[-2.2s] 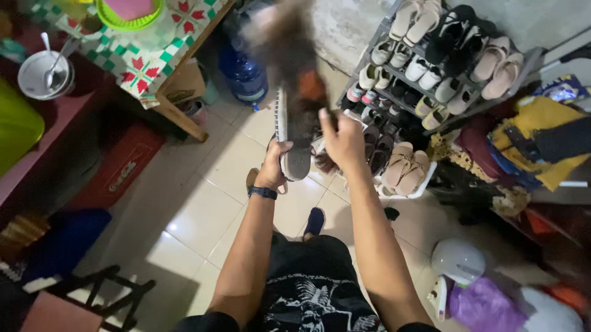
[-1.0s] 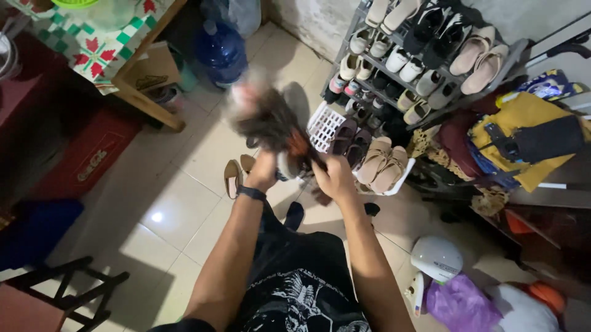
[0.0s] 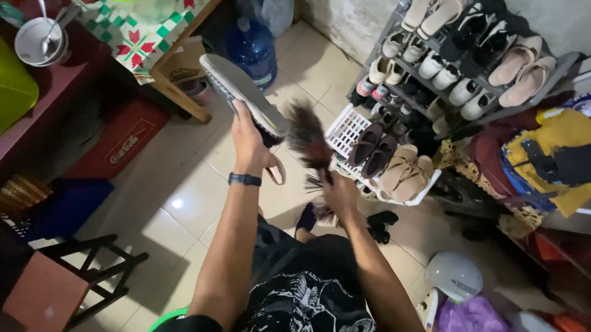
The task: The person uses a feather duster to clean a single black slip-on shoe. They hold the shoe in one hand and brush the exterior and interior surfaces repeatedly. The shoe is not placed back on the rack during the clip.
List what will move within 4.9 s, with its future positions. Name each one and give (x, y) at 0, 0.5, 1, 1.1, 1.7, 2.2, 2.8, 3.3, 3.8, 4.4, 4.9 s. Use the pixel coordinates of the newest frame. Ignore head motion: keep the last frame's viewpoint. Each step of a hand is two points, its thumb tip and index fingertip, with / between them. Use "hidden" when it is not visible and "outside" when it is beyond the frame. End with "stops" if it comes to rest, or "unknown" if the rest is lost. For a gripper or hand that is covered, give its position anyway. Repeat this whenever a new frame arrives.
black slip-on shoe: (246, 97) (255, 126) (272, 126) (271, 124) (279, 130) (264, 162) (254, 127) (252, 134) (291, 146) (286, 143) (303, 104)
brown feather duster: (313, 152) (293, 134) (290, 107) (292, 95) (287, 136) (265, 130) (302, 102) (283, 80) (320, 73) (323, 120) (367, 104)
left hand: (236, 105)/(254, 99) (240, 112)/(263, 102) (251, 122)/(278, 120) (252, 123)/(276, 121) (267, 133)/(282, 138) (260, 138)/(269, 137) (239, 135)/(260, 134) (231, 133)/(254, 126) (266, 137)/(289, 146) (275, 120)/(296, 125) (282, 108)/(310, 104)
right hand: (322, 172)/(326, 172) (315, 160)/(314, 152) (301, 142)/(299, 148) (303, 132)/(301, 142) (311, 160)/(313, 158) (288, 150)/(296, 157) (312, 116)/(321, 123) (302, 109)/(304, 109) (333, 105)/(340, 108) (348, 135)/(359, 143) (378, 129)/(384, 133)

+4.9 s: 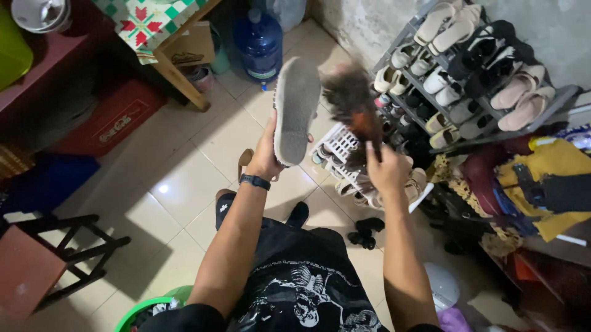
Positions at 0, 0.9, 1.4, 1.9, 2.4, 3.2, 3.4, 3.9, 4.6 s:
black slip-on shoe: (295, 111) (281, 101) (316, 108) (306, 109) (269, 99) (215, 121) (215, 122) (211, 107) (196, 114)
brown feather duster: (358, 118) (341, 127) (305, 130) (265, 119) (249, 117) (218, 106) (224, 102) (238, 93) (192, 97)
left hand: (274, 112)/(303, 111) (260, 103)/(288, 104) (291, 118)/(306, 120) (281, 115)/(294, 118) (245, 106)/(261, 109) (210, 108)/(226, 113) (203, 106)/(222, 111) (188, 102)/(217, 107) (177, 106)/(201, 108)
right hand: (367, 144)/(371, 148) (358, 150)/(363, 150) (339, 151)/(347, 147) (298, 148)/(310, 147) (273, 142)/(283, 145) (236, 129)/(247, 134) (236, 125)/(247, 129) (247, 122)/(257, 129) (211, 121)/(226, 127)

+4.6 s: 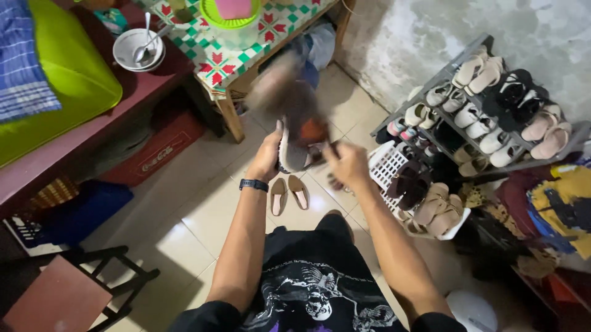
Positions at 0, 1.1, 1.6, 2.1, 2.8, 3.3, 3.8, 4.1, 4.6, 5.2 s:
black slip-on shoe: (294, 138) (344, 133) (301, 124) (307, 134) (324, 121) (353, 114) (354, 134) (316, 127) (300, 92) (312, 100)
brown feather duster: (306, 122) (315, 149) (355, 120) (319, 124) (367, 93) (387, 102) (411, 96) (370, 103) (323, 146) (334, 159)
left hand: (281, 130)/(295, 133) (314, 146)/(324, 149) (285, 129)/(298, 141) (303, 133)/(305, 140) (319, 146)/(313, 138) (348, 153)/(340, 146) (331, 129)/(339, 124) (296, 119)/(321, 119) (281, 101)/(302, 95) (302, 103)/(313, 97)
right hand: (325, 143)/(332, 149) (343, 169)/(353, 167) (359, 147)/(356, 156) (335, 154)/(331, 162) (373, 122)/(378, 135) (353, 138)/(365, 126) (374, 134)/(375, 129) (366, 139)/(365, 143) (335, 171)/(335, 154) (343, 184)/(346, 170)

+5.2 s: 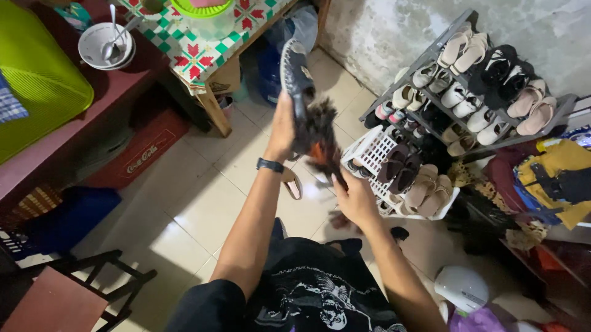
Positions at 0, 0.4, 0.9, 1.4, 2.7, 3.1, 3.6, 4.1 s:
black slip-on shoe: (296, 92) (313, 100) (317, 99) (312, 98) (288, 110) (293, 117) (291, 96) (318, 107)
brown feather duster: (322, 152) (329, 156) (337, 166) (335, 163) (316, 175) (326, 176) (322, 143) (344, 143)
left hand: (286, 96)/(297, 88) (307, 103)/(304, 88) (305, 98)/(311, 86) (296, 96)/(309, 90) (279, 105)/(286, 105) (270, 111)/(295, 116) (275, 105)/(296, 102) (308, 114)/(324, 116)
right hand: (333, 178)/(335, 163) (342, 189)/(341, 167) (343, 185)/(344, 167) (349, 180)/(349, 166) (340, 197)/(333, 182) (342, 193)/(338, 188) (336, 162)/(334, 148) (351, 169)/(354, 153)

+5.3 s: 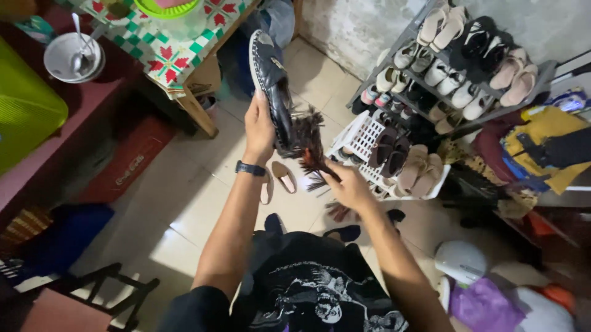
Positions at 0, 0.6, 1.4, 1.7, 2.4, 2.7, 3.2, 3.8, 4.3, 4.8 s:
black slip-on shoe: (272, 89) (261, 91) (278, 85) (302, 96) (284, 112) (303, 136) (319, 121) (336, 127) (349, 116) (334, 105)
brown feather duster: (311, 157) (304, 150) (311, 147) (323, 125) (315, 89) (310, 104) (378, 53) (359, 87) (377, 79) (378, 96)
left hand: (264, 96)/(277, 91) (256, 103)/(257, 86) (270, 90)/(272, 72) (293, 107)/(290, 88) (276, 116)/(263, 95) (296, 118)/(286, 97) (310, 121)/(309, 110) (316, 121)/(328, 118) (344, 115)/(347, 110) (345, 119)/(331, 105)
right hand: (323, 172)/(323, 158) (317, 176)/(316, 150) (316, 167)/(315, 151) (324, 142)/(324, 125) (334, 121)/(333, 109) (343, 126)/(341, 116) (383, 89)/(384, 81) (382, 120)/(384, 114) (391, 111)/(392, 103) (387, 129)/(386, 121)

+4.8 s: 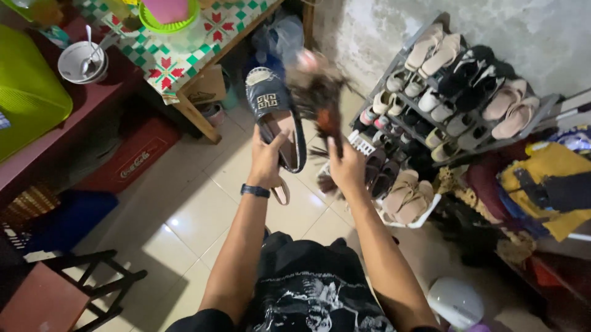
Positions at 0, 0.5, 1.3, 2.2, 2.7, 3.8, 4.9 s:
black slip-on shoe: (276, 118) (227, 110) (290, 133) (304, 155) (306, 154) (306, 142) (277, 117)
brown feather duster: (322, 111) (301, 159) (309, 115) (321, 97) (367, 107) (333, 132) (335, 127)
left hand: (285, 132)/(275, 118) (243, 118)/(228, 108) (303, 140)/(289, 121) (298, 140)/(299, 126) (294, 141)/(303, 145) (319, 143)/(300, 121) (255, 151)/(260, 107)
right hand: (330, 143)/(332, 136) (311, 178)/(312, 172) (318, 144)/(318, 142) (337, 125)/(339, 117) (362, 127)/(360, 135) (351, 153)/(349, 155) (334, 150)/(333, 156)

